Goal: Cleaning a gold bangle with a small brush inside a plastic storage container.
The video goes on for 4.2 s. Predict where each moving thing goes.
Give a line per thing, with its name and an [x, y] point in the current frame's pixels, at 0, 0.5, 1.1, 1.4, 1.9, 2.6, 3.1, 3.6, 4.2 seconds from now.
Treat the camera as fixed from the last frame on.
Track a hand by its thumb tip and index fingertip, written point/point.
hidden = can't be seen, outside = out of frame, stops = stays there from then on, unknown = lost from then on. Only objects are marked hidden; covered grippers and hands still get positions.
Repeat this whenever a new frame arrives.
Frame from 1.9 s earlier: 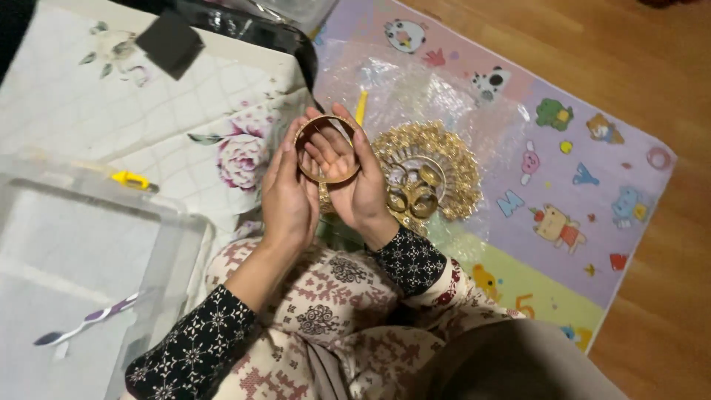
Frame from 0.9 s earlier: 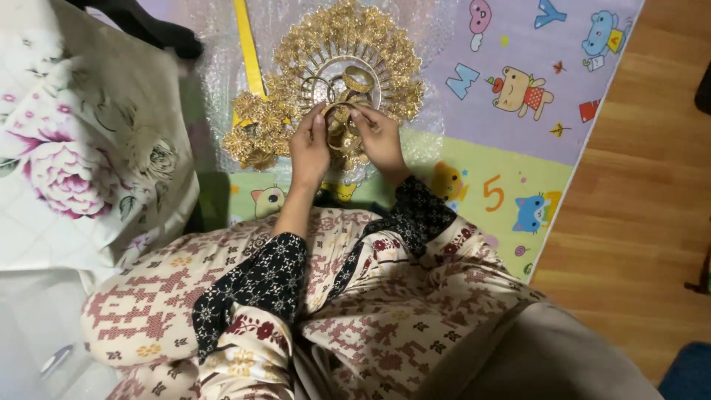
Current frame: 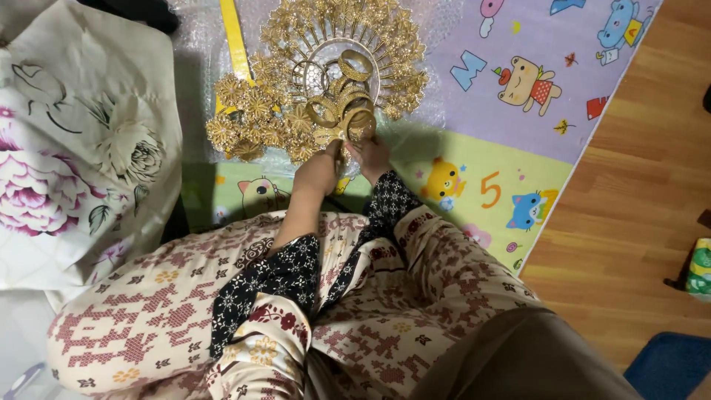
gold bangle: [359, 127] [354, 128] [328, 141] [328, 141] [328, 141] [328, 141] [328, 141] hidden hidden
left hand: [339, 164]/[338, 142] [341, 165]/[337, 145] [316, 153]/[294, 134] [224, 164]/[198, 127] [89, 271]/outside outside outside outside outside
right hand: [347, 142]/[359, 154] [356, 139]/[363, 130] [315, 153]/[330, 121] [223, 171]/[235, 120] [68, 308]/outside outside outside outside outside

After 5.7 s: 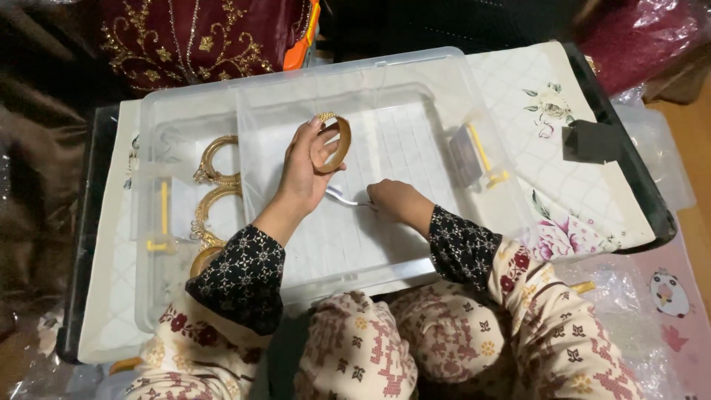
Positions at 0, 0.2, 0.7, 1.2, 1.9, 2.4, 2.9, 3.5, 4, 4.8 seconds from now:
wide textured gold bangle: [330, 143] [311, 145] [325, 141] [327, 141] [326, 144] [320, 142] [326, 146] [331, 147] stops
purple and white toothbrush: [360, 202] [379, 160] [401, 139] [394, 147] [383, 156] [382, 158] [398, 149] [394, 165] [399, 149] [399, 148]
left hand: [316, 117]/[317, 129] [288, 115]/[311, 121] [318, 125]/[329, 118] [368, 163]/[334, 109] [381, 169]/[337, 111] [373, 162]/[326, 109] [378, 175]/[335, 113] [381, 175]/[344, 116] [377, 168]/[338, 123] [376, 170]/[334, 118]
right hand: [379, 208]/[376, 200] [374, 180]/[380, 170] [407, 131]/[389, 159] [398, 144]/[386, 168] [385, 156]/[381, 174] [384, 160]/[384, 178] [404, 146]/[393, 166] [394, 165]/[384, 171] [400, 145]/[391, 157] [397, 145]/[398, 162]

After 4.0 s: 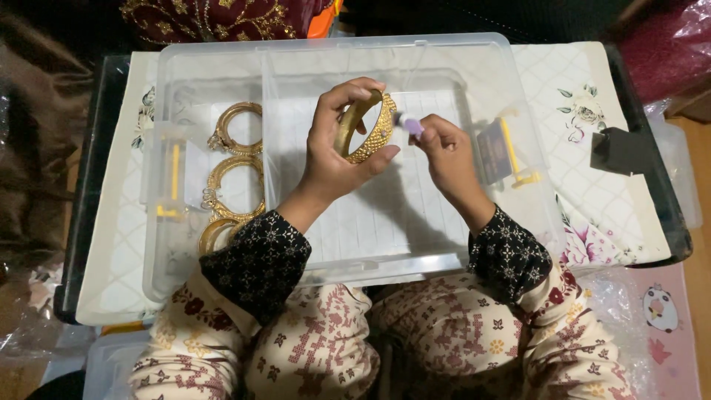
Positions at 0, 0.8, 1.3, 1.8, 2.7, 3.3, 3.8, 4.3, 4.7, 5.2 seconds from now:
purple and white toothbrush: [419, 132] [420, 131] [411, 137] [407, 137] [429, 120] [411, 148] [426, 127] stops
left hand: [400, 150]/[364, 96] [399, 152]/[360, 90] [398, 153]/[354, 81] [398, 154]/[355, 86] [402, 155]/[362, 82] [403, 162]/[355, 79] [370, 138]/[347, 68] [378, 141]/[355, 73] [389, 167]/[351, 72] [397, 175]/[355, 77]
right hand: [424, 128]/[410, 140] [421, 127]/[417, 146] [409, 133]/[415, 151] [406, 131]/[412, 153] [434, 118]/[429, 145] [407, 147]/[411, 149] [428, 129]/[425, 146] [431, 127]/[429, 140] stops

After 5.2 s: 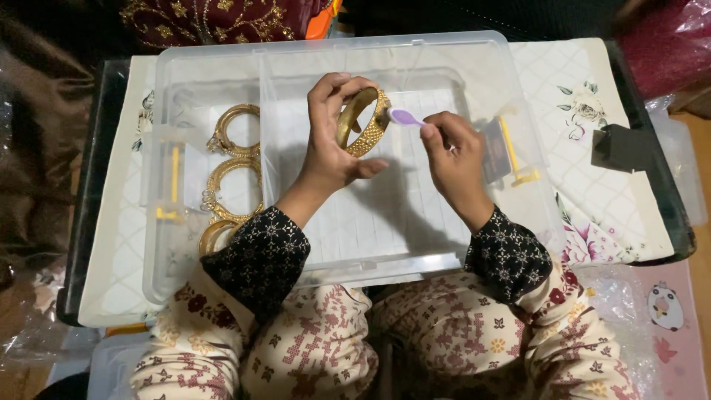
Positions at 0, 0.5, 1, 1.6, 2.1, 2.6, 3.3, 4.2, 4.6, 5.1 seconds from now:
wide textured gold bangle: [362, 121] [356, 120] [356, 126] [361, 126] [364, 128] [366, 126] [370, 134] [370, 130] [374, 129] [368, 134]
purple and white toothbrush: [421, 123] [419, 113] [413, 112] [422, 124] [427, 123] [428, 112] [425, 138] [424, 137] [433, 127] [412, 142]
left hand: [392, 173]/[346, 77] [383, 139]/[339, 76] [372, 143]/[344, 83] [374, 143]/[344, 80] [381, 145]/[345, 78] [384, 145]/[348, 74] [389, 157]/[356, 94] [387, 149]/[352, 79] [395, 153]/[359, 78] [390, 153]/[356, 86]
right hand: [421, 124]/[421, 134] [418, 117]/[420, 134] [417, 115]/[416, 143] [425, 129]/[413, 139] [432, 124]/[420, 136] [434, 115]/[423, 130] [438, 119]/[428, 139] [435, 112]/[425, 145] [446, 103]/[432, 142] [427, 112]/[423, 154]

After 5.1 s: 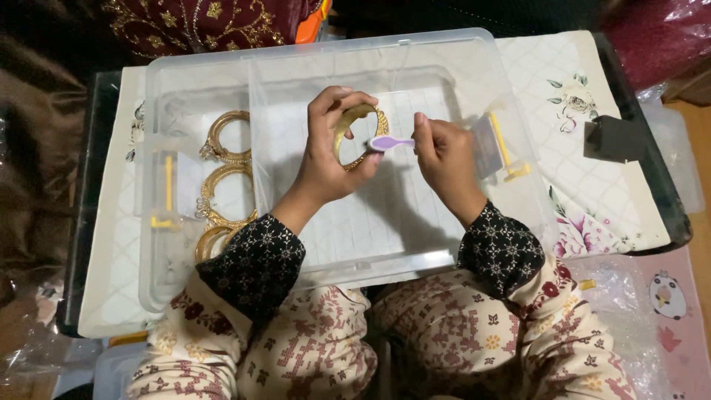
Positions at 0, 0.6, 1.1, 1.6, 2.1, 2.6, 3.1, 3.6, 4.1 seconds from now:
wide textured gold bangle: [360, 136] [356, 136] [363, 134] [360, 135] [361, 136] [364, 137] [361, 144] [352, 147] [367, 152]
purple and white toothbrush: [405, 142] [425, 127] [411, 142] [416, 134] [424, 123] [420, 143] [404, 156] [408, 140] [416, 124]
left hand: [383, 154]/[346, 89] [373, 154]/[339, 82] [381, 151]/[343, 80] [361, 197]/[337, 79] [385, 152]/[340, 82] [385, 166]/[343, 88] [373, 166]/[348, 99] [366, 166]/[339, 98] [378, 172]/[359, 103]
right hand: [418, 112]/[417, 154] [438, 108]/[424, 145] [423, 116]/[415, 153] [435, 109]/[427, 138] [444, 105]/[430, 142] [430, 113]/[419, 148] [418, 120]/[411, 157] [425, 115]/[415, 153] [434, 109]/[421, 147]

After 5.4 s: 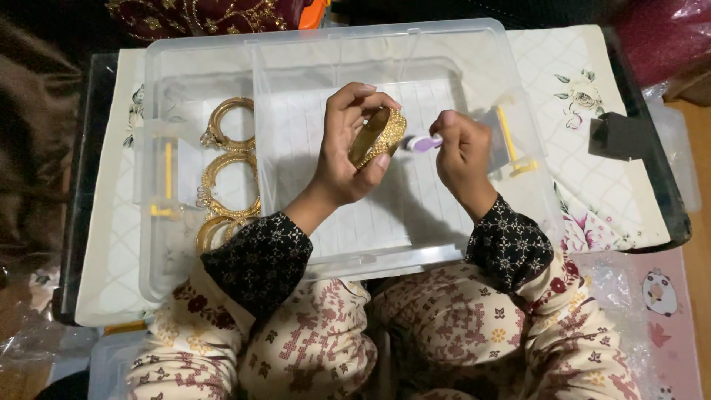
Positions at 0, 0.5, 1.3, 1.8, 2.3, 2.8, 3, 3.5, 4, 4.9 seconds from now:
purple and white toothbrush: [434, 142] [425, 144] [421, 142] [424, 125] [415, 139] [432, 118] [425, 135] [422, 140] [420, 144] [434, 126]
left hand: [389, 155]/[370, 85] [396, 156]/[375, 82] [391, 153]/[372, 81] [377, 146]/[368, 77] [389, 156]/[371, 80] [386, 156]/[372, 76] [384, 145]/[366, 72] [381, 151]/[370, 72] [385, 149]/[372, 73] [388, 151]/[375, 76]
right hand: [449, 111]/[430, 140] [437, 107]/[426, 141] [432, 105]/[419, 143] [439, 99]/[428, 141] [431, 102]/[426, 155] [448, 95]/[438, 150] [440, 108]/[430, 149] [441, 109]/[429, 144] [439, 113]/[430, 150] [459, 102]/[452, 145]

